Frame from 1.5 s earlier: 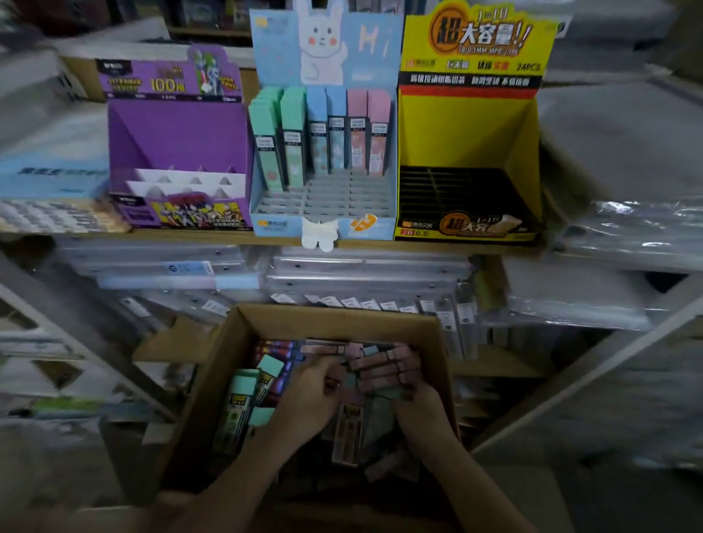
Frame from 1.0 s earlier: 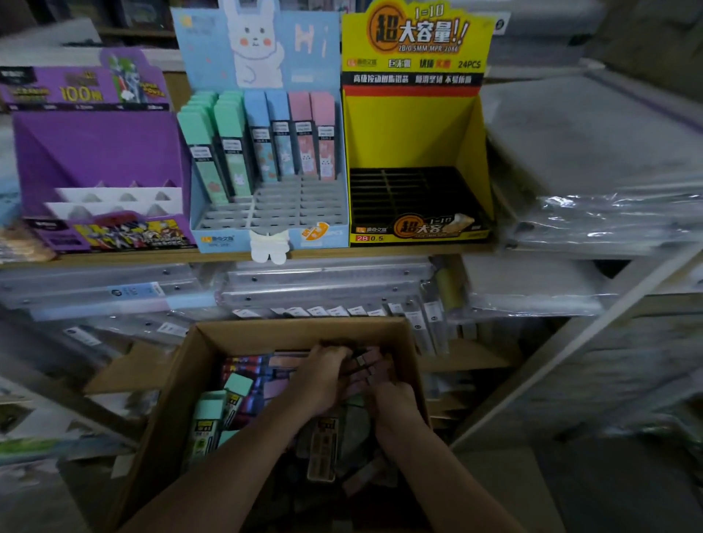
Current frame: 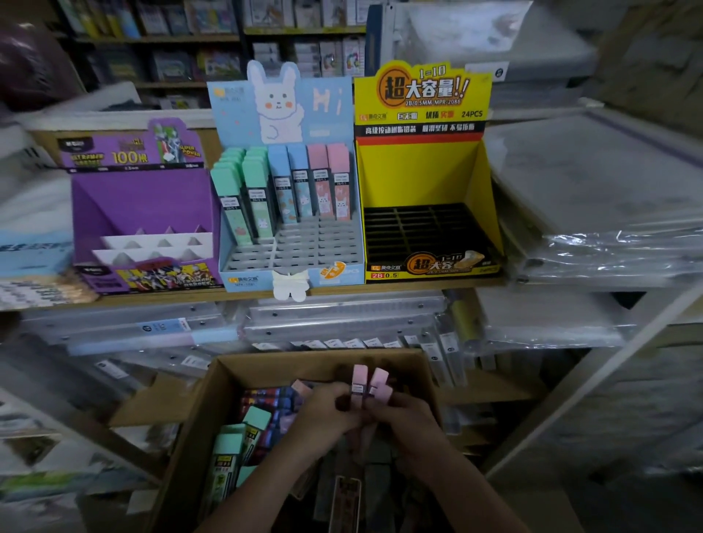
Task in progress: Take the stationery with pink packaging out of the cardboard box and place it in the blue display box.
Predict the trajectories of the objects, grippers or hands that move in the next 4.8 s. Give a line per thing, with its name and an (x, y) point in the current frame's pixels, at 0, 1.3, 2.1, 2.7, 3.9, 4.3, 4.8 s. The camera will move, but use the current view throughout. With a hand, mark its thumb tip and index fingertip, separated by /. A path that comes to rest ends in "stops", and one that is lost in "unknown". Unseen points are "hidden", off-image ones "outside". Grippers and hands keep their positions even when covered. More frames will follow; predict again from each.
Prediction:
slim pink lead refill case: (380, 404) (335, 156) (321, 178) (320, 180) stops
slim pink lead refill case: (373, 393) (259, 178) (268, 190) (269, 192) (345, 160) (344, 181) (340, 183)
slim pink lead refill case: (358, 393) (235, 183) (247, 191) (246, 192) (252, 198) stops
left hand: (371, 415)/(370, 403) (267, 198)/(271, 203) (274, 200)/(275, 214) (274, 202)/(275, 219) stops
right hand: (365, 406)/(362, 398) (351, 119)/(353, 114) (320, 146)/(320, 139) (322, 154)/(318, 147) (356, 122)/(360, 107) (349, 152)/(350, 140) (343, 151)/(342, 138)

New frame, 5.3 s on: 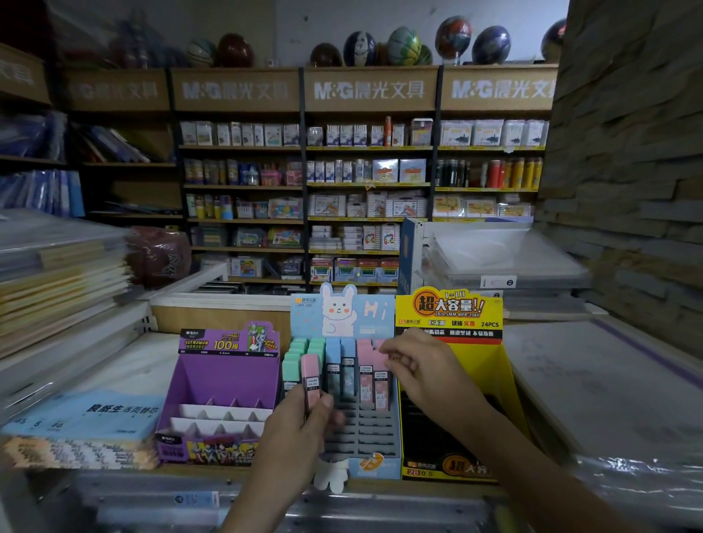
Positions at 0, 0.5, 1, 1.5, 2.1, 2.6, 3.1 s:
slim pink lead refill case: (312, 386) (331, 383) (370, 369) (368, 373) stops
left hand: (325, 393)/(330, 408) (332, 373)/(342, 384) (368, 369)/(373, 371) (369, 374)/(371, 367) (363, 381)/(362, 390) (348, 410)/(352, 393) outside
right hand: (385, 359)/(378, 349) (446, 406)/(443, 421) (452, 408)/(463, 434) (452, 408)/(470, 440) (452, 410)/(449, 427) (459, 420)/(452, 436) outside

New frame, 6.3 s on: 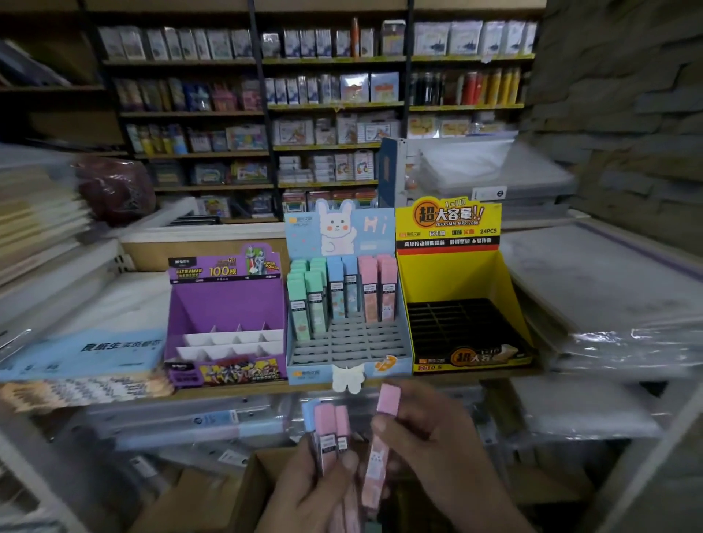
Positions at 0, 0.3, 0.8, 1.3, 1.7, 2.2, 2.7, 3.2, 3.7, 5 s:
slim pink lead refill case: hidden (395, 337) (380, 290) (378, 295) (377, 294) (375, 285) (375, 285) (375, 285) (375, 285) hidden
slim pink lead refill case: hidden (333, 422) (306, 365) (311, 362) (312, 355) (332, 340) (379, 284) (374, 293) (374, 300) (378, 293)
slim pink lead refill case: hidden (319, 410) (295, 354) (302, 349) (302, 342) (322, 333) (312, 325) (307, 328) (317, 338) (400, 287)
slim blue lead refill case: hidden (302, 387) (275, 340) (278, 340) (278, 333) (298, 323) (288, 317) (285, 322) (297, 324) (338, 345)

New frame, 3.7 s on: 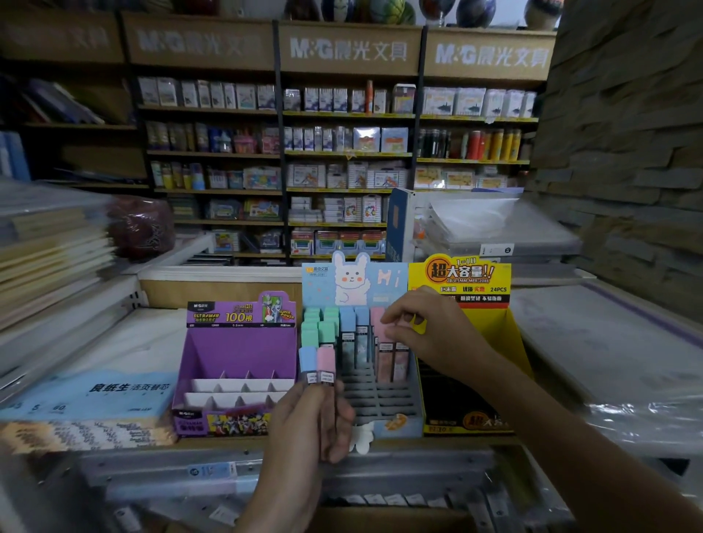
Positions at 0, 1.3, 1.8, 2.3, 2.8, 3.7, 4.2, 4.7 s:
slim pink lead refill case: (326, 390) (412, 343) (408, 350) (404, 353) stops
slim blue lead refill case: (309, 376) (344, 401) (331, 381) (335, 390) (339, 387) (374, 344) (356, 329) (357, 330)
left hand: (326, 388)/(345, 391) (356, 378)/(379, 388) (345, 375)/(365, 378) (340, 377)/(366, 375) (342, 367)/(355, 380) (381, 342)/(389, 334) (361, 316)/(360, 309) (362, 320)/(359, 302)
right hand: (386, 330)/(383, 323) (428, 317)/(434, 304) (419, 331)/(423, 319) (412, 341)/(406, 329) (436, 348)/(432, 345) (445, 376)/(453, 381) stops

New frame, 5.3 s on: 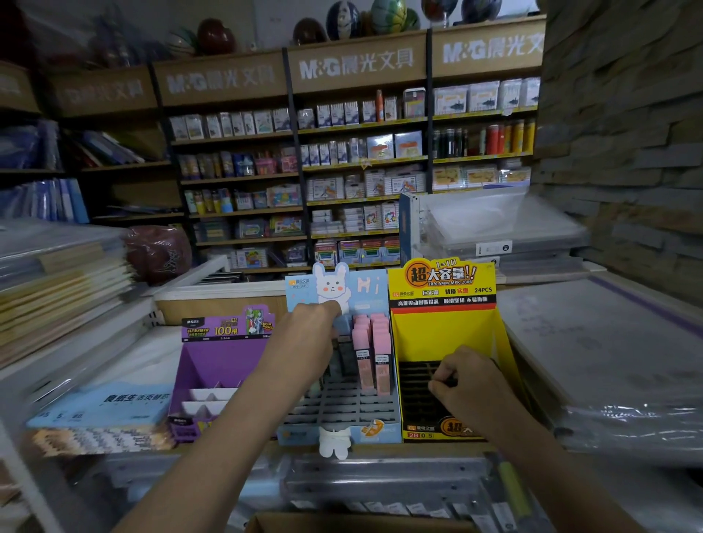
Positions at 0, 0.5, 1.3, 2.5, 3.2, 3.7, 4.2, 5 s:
left hand: (314, 328)/(330, 320) (330, 323)/(337, 318) (319, 370)/(323, 360) outside outside outside outside outside
right hand: (428, 381)/(436, 385) (429, 381)/(437, 388) (428, 373)/(424, 376) outside outside outside outside outside

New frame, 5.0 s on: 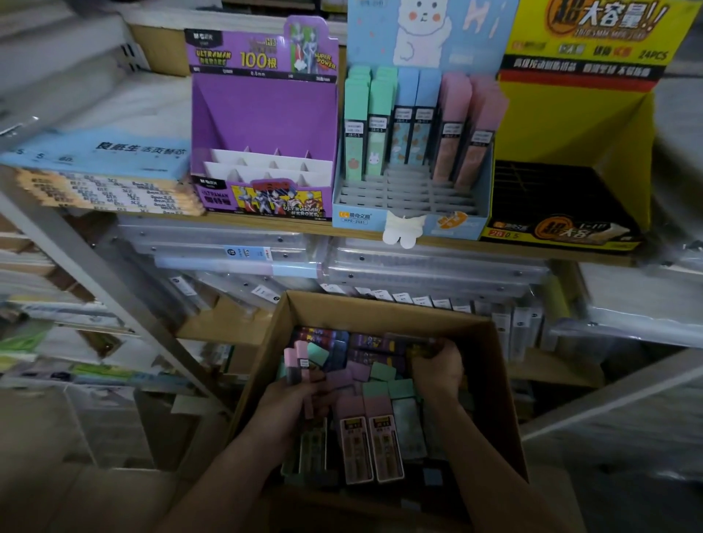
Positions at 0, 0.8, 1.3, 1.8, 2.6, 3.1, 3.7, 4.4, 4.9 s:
slim pink lead refill case: (292, 374) (278, 380) (277, 380) (288, 371) (279, 389) (282, 391) (283, 389) (296, 382) (299, 351)
slim pink lead refill case: (305, 376) (291, 382) (290, 381) (305, 380) (294, 383) (297, 386) (297, 384) (310, 377) (317, 343)
slim pink lead refill case: (409, 341) (358, 336) (337, 335) (340, 384) (304, 391) (306, 395) (306, 394) (318, 390) (328, 350)
slim blue lead refill case: hidden hidden hidden hidden hidden hidden hidden (390, 436) (391, 361)
left hand: (323, 387)/(326, 377) (314, 389)/(316, 378) (306, 381)/(314, 377) (311, 366)/(332, 378) (317, 400)/(322, 395) (319, 406)/(322, 400) (320, 405)/(323, 399) (333, 390)/(339, 393) (355, 372)/(352, 361)
right hand: (415, 357)/(427, 344) (380, 343)/(382, 350) (355, 337)/(349, 347) (368, 374)/(361, 363) (372, 469)/(348, 461) (370, 471)/(350, 456) (369, 491)/(345, 477) (366, 430)/(362, 402) (408, 358)/(405, 340)

